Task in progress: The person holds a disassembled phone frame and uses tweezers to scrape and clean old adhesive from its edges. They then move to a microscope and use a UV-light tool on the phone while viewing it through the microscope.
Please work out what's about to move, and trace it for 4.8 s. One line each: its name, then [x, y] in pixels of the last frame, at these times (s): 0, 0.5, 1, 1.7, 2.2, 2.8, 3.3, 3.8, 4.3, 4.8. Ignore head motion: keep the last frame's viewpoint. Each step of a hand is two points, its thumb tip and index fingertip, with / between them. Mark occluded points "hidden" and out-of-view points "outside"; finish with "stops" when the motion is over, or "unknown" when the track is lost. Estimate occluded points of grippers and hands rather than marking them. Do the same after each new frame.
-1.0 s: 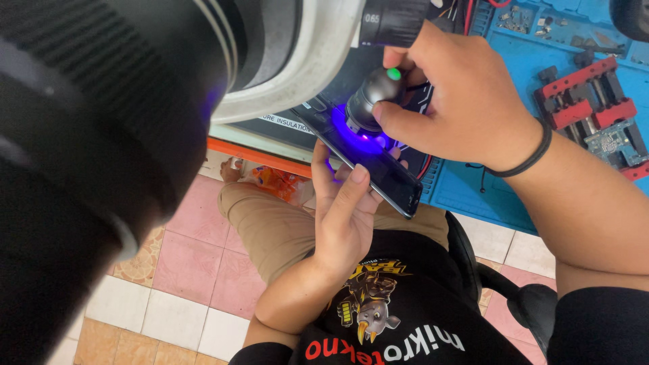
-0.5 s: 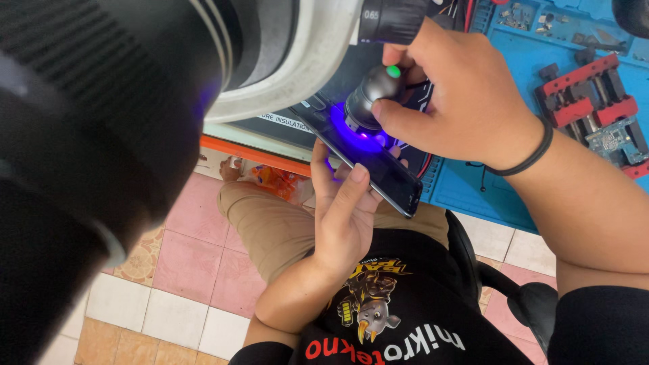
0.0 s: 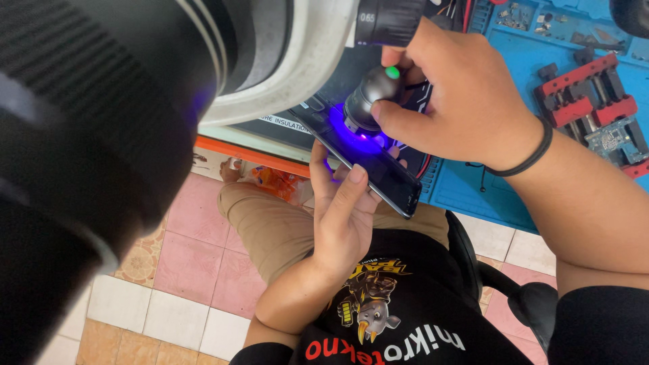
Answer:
gray UV lamp with green button: [372, 99] [371, 98] [371, 98] [362, 96] [360, 92] [361, 91] [362, 94] [362, 99] [361, 102] [362, 105]
right hand: [374, 111]/[391, 58] [376, 110]/[389, 51] [377, 110]/[395, 61] [366, 107]/[386, 63] [366, 103]/[383, 58] [367, 102]/[373, 45] [367, 106]/[375, 49] [366, 108]/[379, 65] [362, 110]/[386, 70] [363, 114]/[385, 75]

